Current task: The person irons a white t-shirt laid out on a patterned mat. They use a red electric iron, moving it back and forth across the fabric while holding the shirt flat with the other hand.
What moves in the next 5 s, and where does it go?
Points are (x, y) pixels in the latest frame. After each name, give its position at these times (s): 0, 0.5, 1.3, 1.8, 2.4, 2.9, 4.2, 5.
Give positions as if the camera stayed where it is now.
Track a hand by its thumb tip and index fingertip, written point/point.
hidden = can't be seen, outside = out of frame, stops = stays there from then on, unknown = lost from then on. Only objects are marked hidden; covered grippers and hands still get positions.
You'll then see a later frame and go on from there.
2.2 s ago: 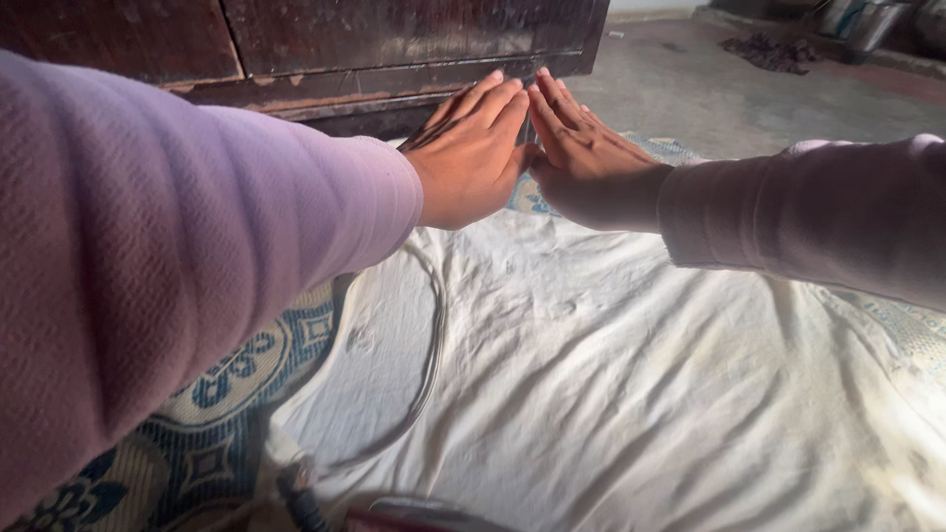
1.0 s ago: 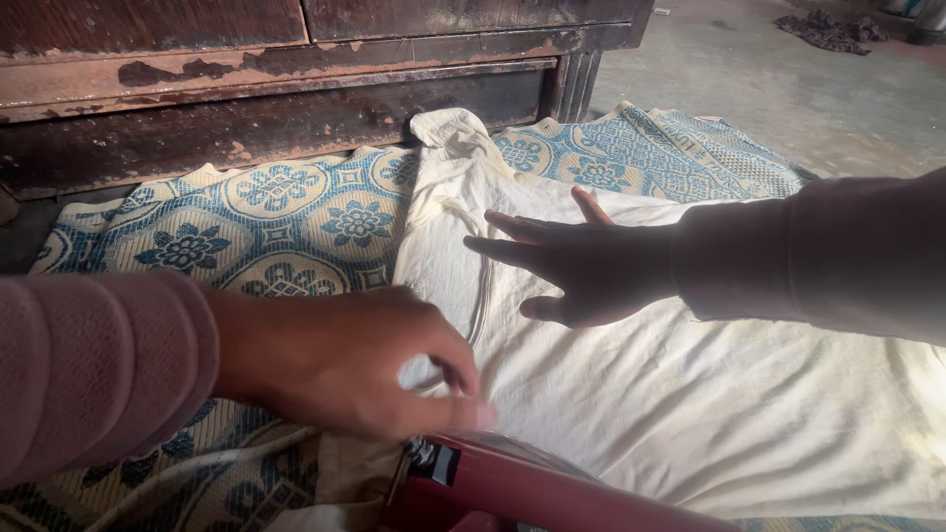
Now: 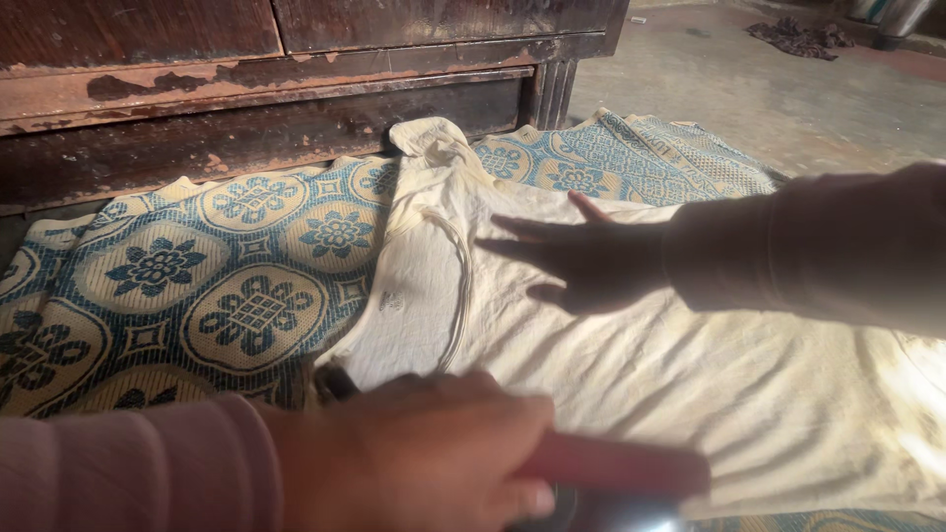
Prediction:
red electric iron: (569, 488) (505, 328) (572, 371) (553, 336) (536, 303) (543, 269) (576, 324) (576, 266)
left hand: (526, 499)/(495, 464) (538, 299)/(488, 295) (569, 323)/(563, 301) (546, 313)/(531, 281) (542, 272)/(529, 252) (550, 227)/(527, 217) (596, 302)/(575, 288) (591, 230)/(573, 226)
right hand: (535, 294)/(477, 242) (531, 156)/(525, 124) (554, 314)/(536, 294) (530, 306)/(524, 290) (526, 231)/(508, 250) (523, 199)/(512, 208) (565, 281)/(546, 310) (564, 199)/(559, 215)

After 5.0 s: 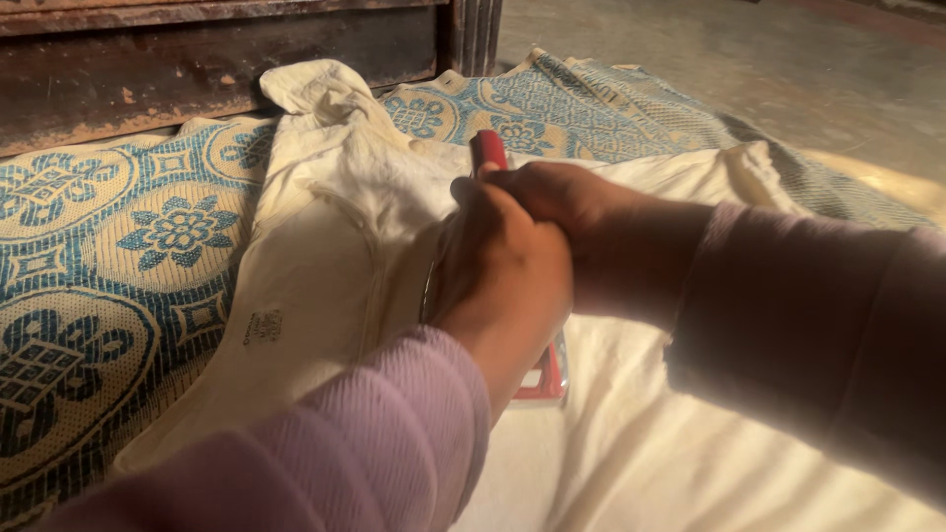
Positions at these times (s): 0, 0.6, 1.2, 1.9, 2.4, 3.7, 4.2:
red electric iron: (500, 281) (508, 240) (564, 274) (587, 350) (544, 315) (576, 290) (590, 329)
left hand: (520, 219)/(496, 211) (534, 187)/(507, 187) (590, 214)/(551, 207) (664, 300)/(592, 278) (636, 266)/(588, 247) (489, 329)/(508, 313) (434, 379)/(433, 290)
right hand: (480, 170)/(474, 196) (496, 111)/(481, 129) (552, 264)/(528, 201) (596, 235)/(556, 272) (562, 238)/(522, 242) (566, 224)/(597, 141) (589, 217)/(589, 166)

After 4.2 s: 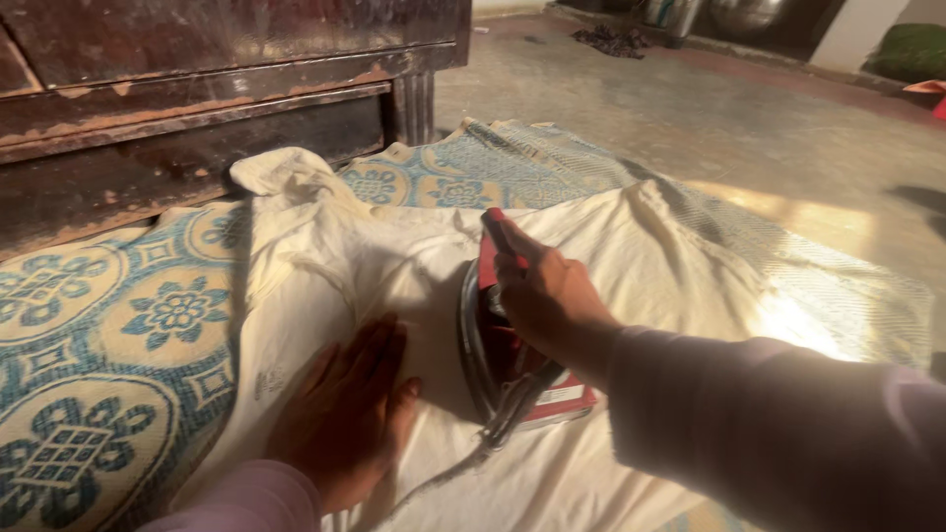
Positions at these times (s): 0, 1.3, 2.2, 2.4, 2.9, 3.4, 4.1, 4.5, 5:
red electric iron: (517, 332) (578, 348) (570, 288) (576, 288) (621, 311) (612, 333) (577, 277) (600, 279) (646, 311)
left hand: (412, 383)/(404, 320) (443, 313)/(432, 270) (442, 312)/(434, 272) (442, 311)/(432, 272) (445, 316)/(433, 271) (450, 311)/(451, 276) (471, 295)/(467, 258) stops
right hand: (505, 257)/(503, 221) (561, 274)/(548, 220) (551, 225)/(538, 190) (560, 229)/(550, 191) (605, 243)/(595, 203) (599, 276)/(572, 225) (560, 220)/(551, 185) (588, 220)/(581, 186) (633, 246)/(625, 204)

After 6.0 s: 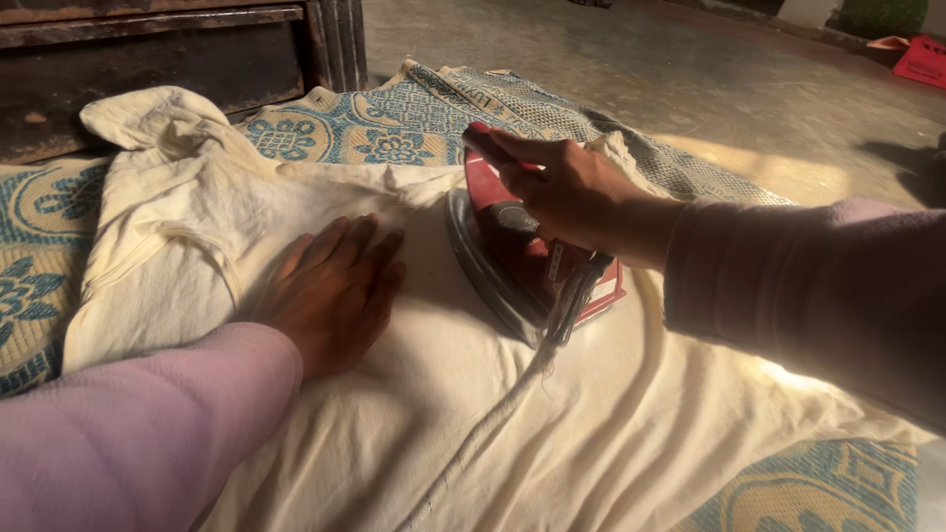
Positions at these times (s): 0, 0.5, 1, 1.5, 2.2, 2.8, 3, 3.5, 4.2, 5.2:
red electric iron: (529, 248) (553, 233) (599, 258) (590, 298) (564, 231) (640, 257) (659, 273) (673, 286) (625, 224) (654, 220)
right hand: (503, 173)/(487, 130) (532, 163)/(523, 121) (586, 183)/(578, 138) (560, 213)/(528, 156) (534, 160)/(509, 120) (624, 180)/(606, 131) (648, 194)/(639, 146) (664, 203)/(647, 160) (605, 154)/(598, 119) (643, 156)/(642, 119)

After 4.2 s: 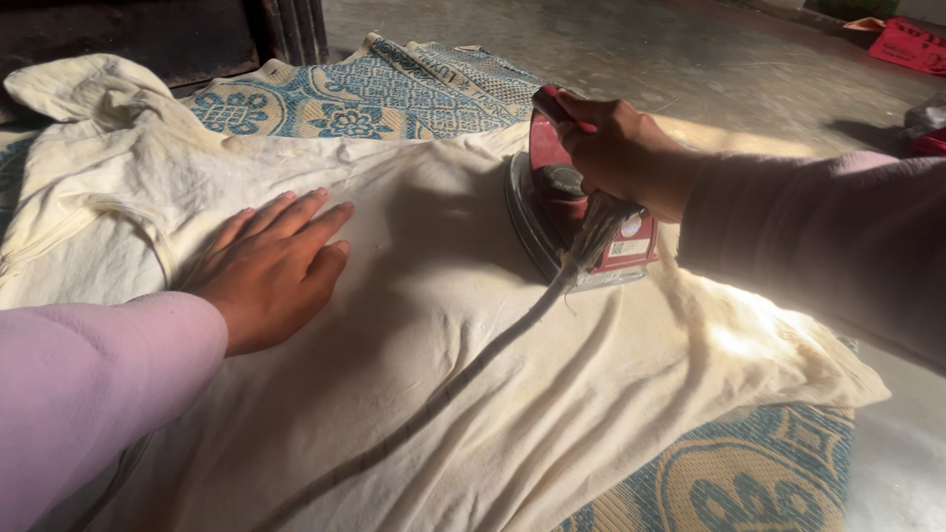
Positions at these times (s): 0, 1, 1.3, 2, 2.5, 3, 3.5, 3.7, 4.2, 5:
red electric iron: (579, 199) (611, 196) (641, 219) (594, 217) (566, 185) (583, 177) (627, 195) (642, 211) (616, 254) (439, 207)
left hand: (337, 252)/(344, 203) (337, 250)/(339, 204) (338, 251)/(344, 202) (339, 249)/(343, 202) (337, 253)/(344, 203) (335, 257)/(342, 204) (337, 253)/(343, 203) (338, 253)/(343, 204) (334, 254)/(338, 205) (332, 250)/(300, 198)
right hand: (557, 126)/(553, 90) (598, 129)/(600, 92) (634, 150)/(633, 109) (576, 148)/(565, 107) (549, 120)/(541, 79) (569, 111)/(563, 77) (623, 129)/(621, 93) (629, 140)/(619, 98) (603, 183)/(575, 132) (425, 156)/(382, 92)

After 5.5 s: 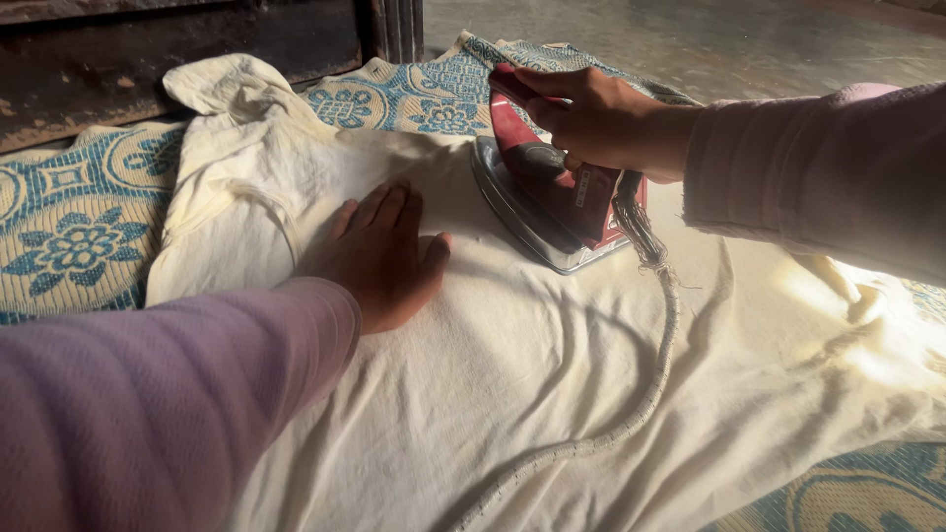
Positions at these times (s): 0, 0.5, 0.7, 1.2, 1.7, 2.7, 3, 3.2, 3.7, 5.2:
red electric iron: (554, 177) (625, 182) (649, 194) (685, 239) (586, 228) (533, 169) (513, 172) (511, 171) (536, 135) (481, 222)
left hand: (440, 241)/(413, 186) (444, 243)/(411, 188) (444, 244)/(410, 189) (445, 246)/(412, 193) (443, 241)/(414, 191) (382, 130)/(380, 113) (377, 118)/(376, 108) (378, 122)/(377, 113) (379, 110)/(371, 86) (287, 207)/(236, 206)
right hand: (527, 109)/(511, 71) (610, 110)/(605, 72) (637, 125)/(634, 79) (655, 159)/(637, 116) (558, 155)/(537, 101) (504, 98)/(483, 59) (487, 110)/(452, 69) (475, 110)/(446, 70) (502, 61)/(487, 22) (428, 148)/(410, 97)

